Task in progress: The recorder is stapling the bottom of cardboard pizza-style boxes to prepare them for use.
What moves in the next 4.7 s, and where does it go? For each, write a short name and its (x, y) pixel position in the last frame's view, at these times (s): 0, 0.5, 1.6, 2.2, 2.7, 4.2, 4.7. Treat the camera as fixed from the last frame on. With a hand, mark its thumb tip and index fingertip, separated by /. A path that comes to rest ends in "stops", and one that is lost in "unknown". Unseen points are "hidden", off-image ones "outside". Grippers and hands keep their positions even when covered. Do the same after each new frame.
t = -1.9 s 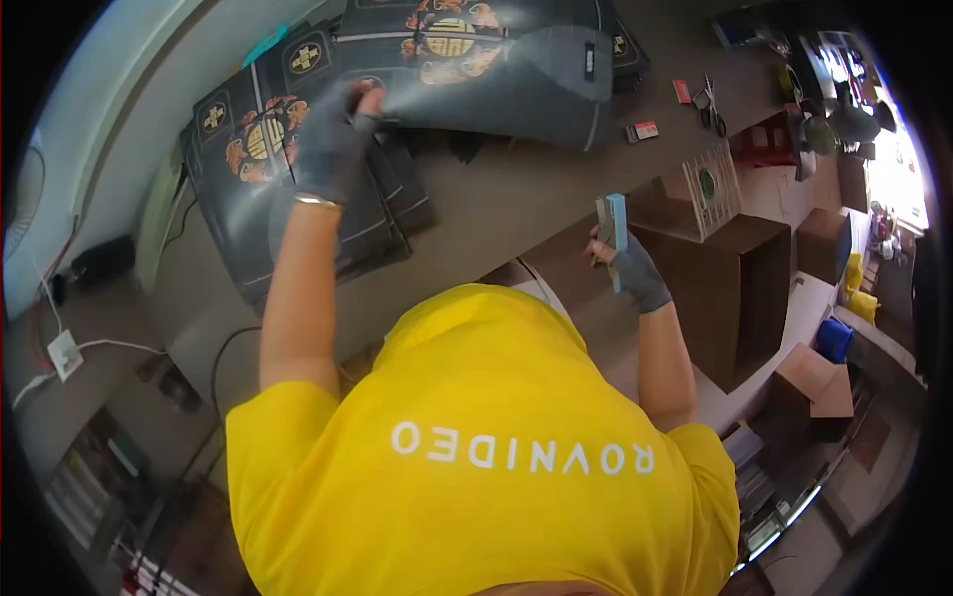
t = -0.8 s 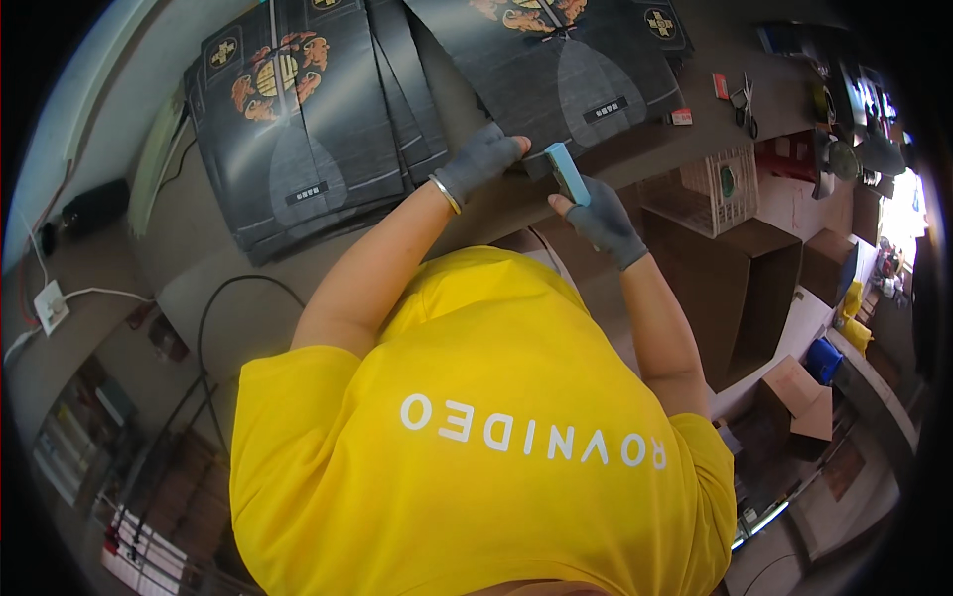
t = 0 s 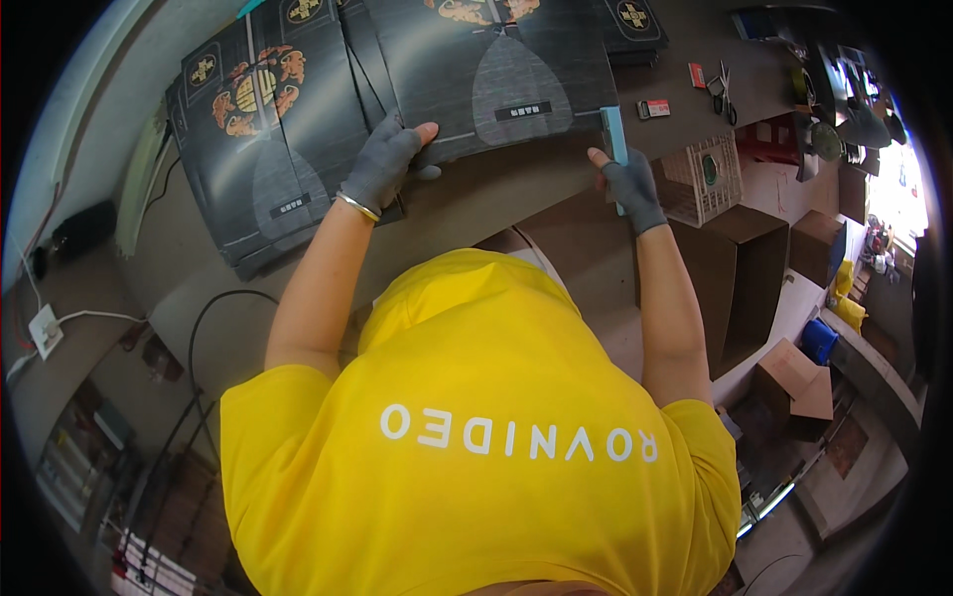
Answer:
light blue stapler: (615, 145) (556, 186) (557, 186) (531, 199) (530, 190) (614, 199) (584, 164)
black printed cardboard with gold emblem: (491, 27) (295, 82) (274, 107) stops
black printed cardboard with gold emblem: hidden outside outside (537, 47) (545, 47) (461, 18) (459, 32)
left hand: (435, 126)/(432, 116) (245, 213)/(230, 182) (494, 53)/(409, 31) (495, 151)/(506, 158) (504, 155)/(507, 150) (390, 21)/(395, 26) (522, 126)/(535, 139)
right hand: (592, 150)/(600, 162) (539, 206)/(540, 203) (537, 200)/(540, 181) (512, 219)/(506, 207) (511, 212)/(518, 217) (594, 210)/(593, 202) (571, 183)/(574, 171)

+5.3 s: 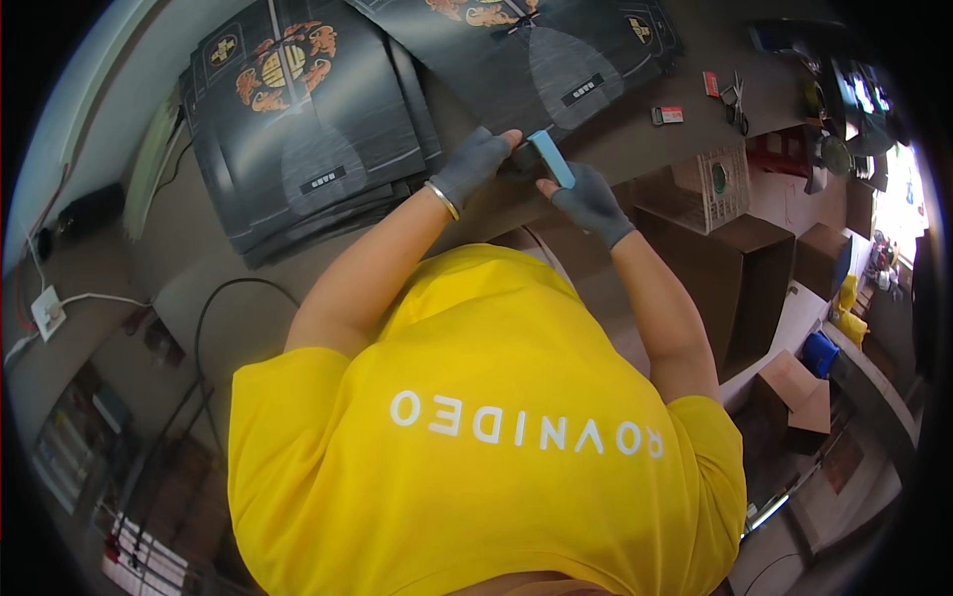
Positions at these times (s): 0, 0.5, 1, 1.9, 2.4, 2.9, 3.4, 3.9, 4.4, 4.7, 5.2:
light blue stapler: (551, 161) (619, 132) (601, 132) (571, 179) (539, 182) (574, 165) (618, 154) (607, 221) (617, 201) (566, 214) (550, 189)
black printed cardboard with gold emblem: (509, 22) (493, 22) (463, 18) (277, 96) stops
black printed cardboard with gold emblem: hidden hidden (622, 19) outside (544, 30) (538, 21) (536, 18) (540, 15) (552, 58) (544, 43) (551, 43)
left hand: (519, 141)/(525, 154) (446, 125)/(447, 113) (411, 137)/(401, 120) (489, 65)/(419, 35) (507, 134)/(515, 135) (481, 115)/(487, 106) (462, 105)/(467, 103) (453, 90)/(455, 83) (518, 168)/(513, 181) (511, 139)/(509, 148) (516, 143)/(508, 151)
right hand: (542, 184)/(554, 184) (599, 138)/(604, 153) (577, 147)/(587, 159) (553, 200)/(554, 184) (518, 202)/(520, 202) (553, 168)/(556, 172) (593, 159)/(601, 175) (591, 238)/(587, 235) (596, 208)/(592, 201) (554, 235)/(553, 222) (534, 209)/(539, 210)

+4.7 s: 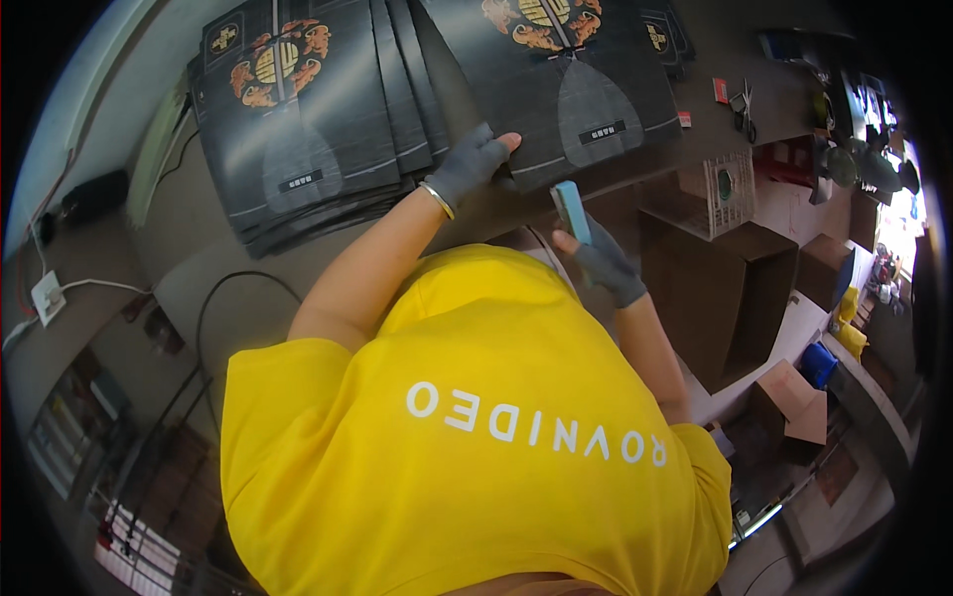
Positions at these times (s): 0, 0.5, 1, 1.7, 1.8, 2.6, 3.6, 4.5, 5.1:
light blue stapler: (572, 215) (556, 189) (639, 168) (613, 186) (610, 186) (556, 194) (569, 161) (573, 190) (618, 191)
black printed cardboard with gold emblem: (555, 42) (562, 42) (544, 29) (319, 70) (323, 64) (304, 80) stops
black printed cardboard with gold emblem: hidden hidden hidden outside outside (572, 4) (563, 18) (525, 6) (487, 7)
left hand: (519, 137)/(516, 147) (523, 142)/(516, 150) (481, 120)/(478, 113) (284, 141)/(253, 120) (300, 125)/(265, 101) (497, 109)/(497, 119) (493, 114)/(498, 106) (533, 120)/(535, 119) (520, 129)/(512, 148)
right hand: (559, 236)/(558, 222) (540, 209)/(545, 210) (617, 168)/(620, 180) (582, 197)/(579, 193) (581, 196)/(578, 191) (535, 224)/(540, 202) (548, 166)/(550, 169) (559, 210)/(556, 205) (605, 200)/(604, 195)

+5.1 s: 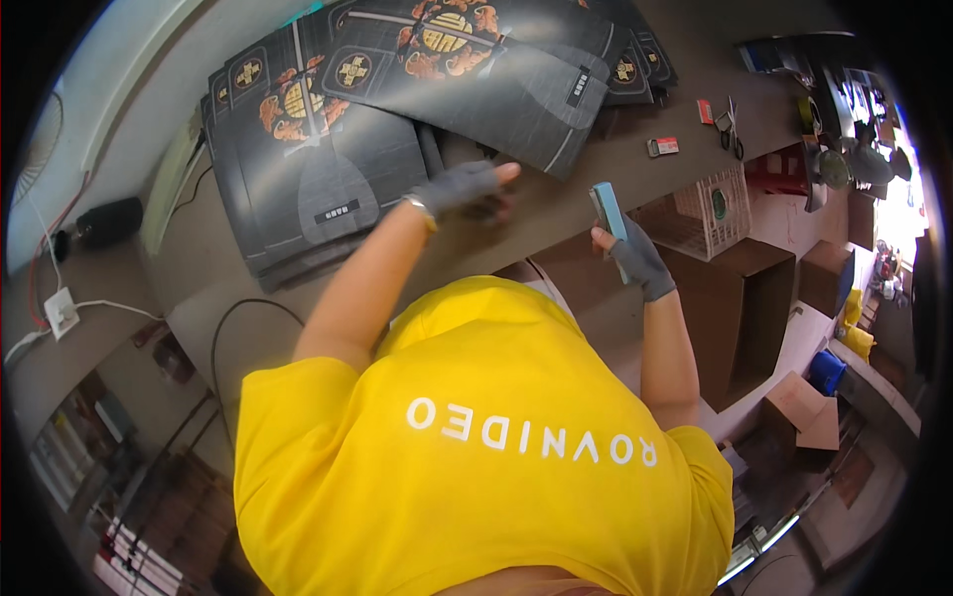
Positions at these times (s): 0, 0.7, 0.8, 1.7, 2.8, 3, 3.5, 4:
light blue stapler: (609, 221) (552, 190) (549, 192) (605, 162) (550, 197) (550, 193) (542, 216) (534, 213)
black printed cardboard with gold emblem: (476, 52) (492, 54) (492, 53) (475, 55) (292, 135) stops
black printed cardboard with gold emblem: hidden hidden hidden (591, 25) (533, 28) (535, 20) (532, 63) (533, 59)
left hand: (512, 168)/(507, 186) (506, 168)/(508, 178) (506, 169)/(507, 178) (449, 171)/(453, 157) (481, 124)/(471, 139) (485, 110)/(476, 122) (501, 180)/(512, 177) (483, 165)/(487, 160)
right hand: (597, 230)/(596, 225) (541, 214)/(552, 218) (536, 214)/(551, 221) (584, 173)/(598, 191) (532, 208)/(532, 212) (532, 203)/(530, 204) (524, 231)/(522, 234) (516, 232)/(521, 232)

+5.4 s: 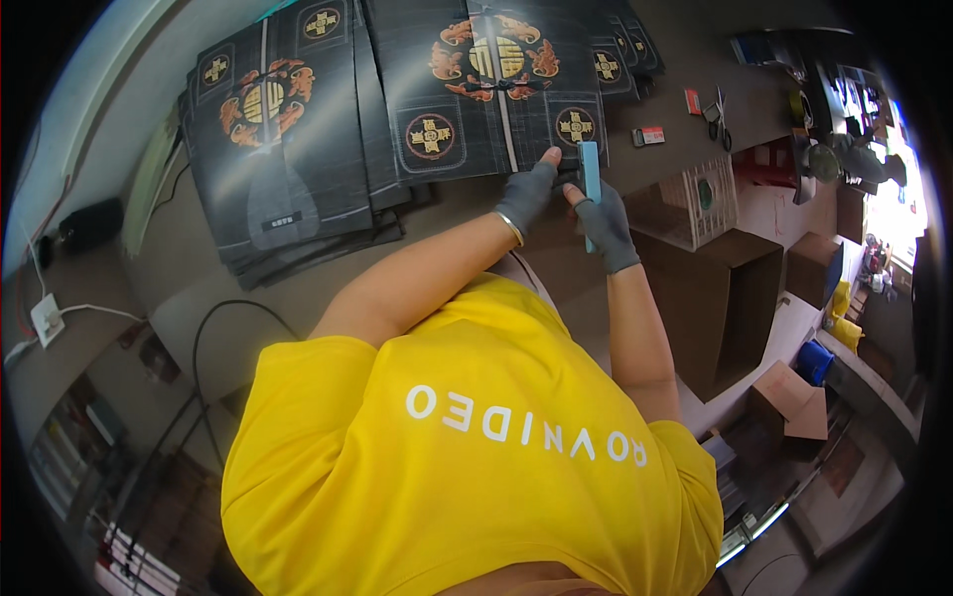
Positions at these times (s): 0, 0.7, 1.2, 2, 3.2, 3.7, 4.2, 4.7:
light blue stapler: (590, 179) (595, 231) (593, 205) (520, 206) (498, 209) (537, 191) (521, 204) (514, 193)
black printed cardboard with gold emblem: (493, 48) (468, 31) (439, 36) (473, 59) (299, 110) (243, 144) stops
black printed cardboard with gold emblem: hidden hidden hidden (584, 29) (584, 29) (522, 11) (509, 49) (518, 50)
left hand: (550, 148)/(567, 168) (348, 96)/(348, 86) (523, 133)/(530, 155) (487, 186)/(494, 195) (262, 243)/(262, 215) (463, 104)/(442, 121) (478, 173)/(487, 181) (486, 171)/(493, 165)
right hand: (568, 188)/(567, 193) (581, 249)/(572, 238) (579, 221)/(581, 205) (508, 228)/(513, 219) (485, 237)/(490, 231) (519, 203)/(517, 203) (504, 219)/(499, 212) (495, 212)/(499, 215)

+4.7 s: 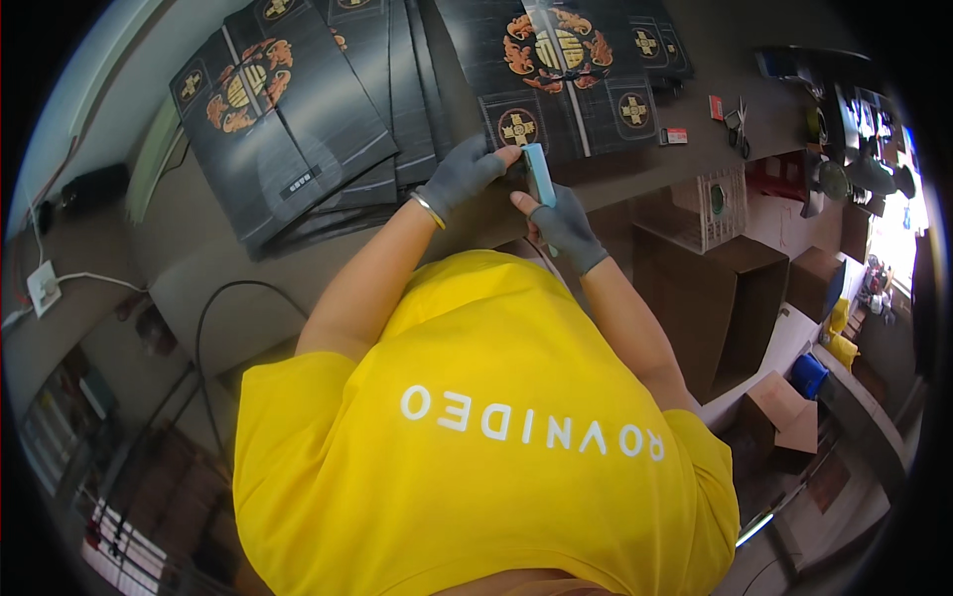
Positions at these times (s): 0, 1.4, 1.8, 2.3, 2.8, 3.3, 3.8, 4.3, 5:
light blue stapler: (539, 179) (611, 242) (630, 217) (615, 221) (604, 209) (560, 215) (549, 197) (632, 182) (593, 190)
black printed cardboard with gold emblem: (554, 37) outside outside outside (552, 30) (560, 41) (562, 51) (555, 37) (479, 20)
left hand: (514, 154)/(520, 149) (400, 7)/outside (491, 64)/(490, 81) (418, 11)/(414, 24) outside (507, 148)/(508, 165) (524, 175)/(519, 185) (475, 143)/(484, 137) (386, 143)/(378, 113)
right hand: (519, 197)/(522, 200) (599, 270)/(593, 255) (609, 231)/(613, 214) (598, 235)/(596, 217) (587, 224)/(584, 204) (548, 237)/(543, 211) (530, 217)/(531, 222) (609, 183)/(610, 187) (573, 199)/(578, 206)

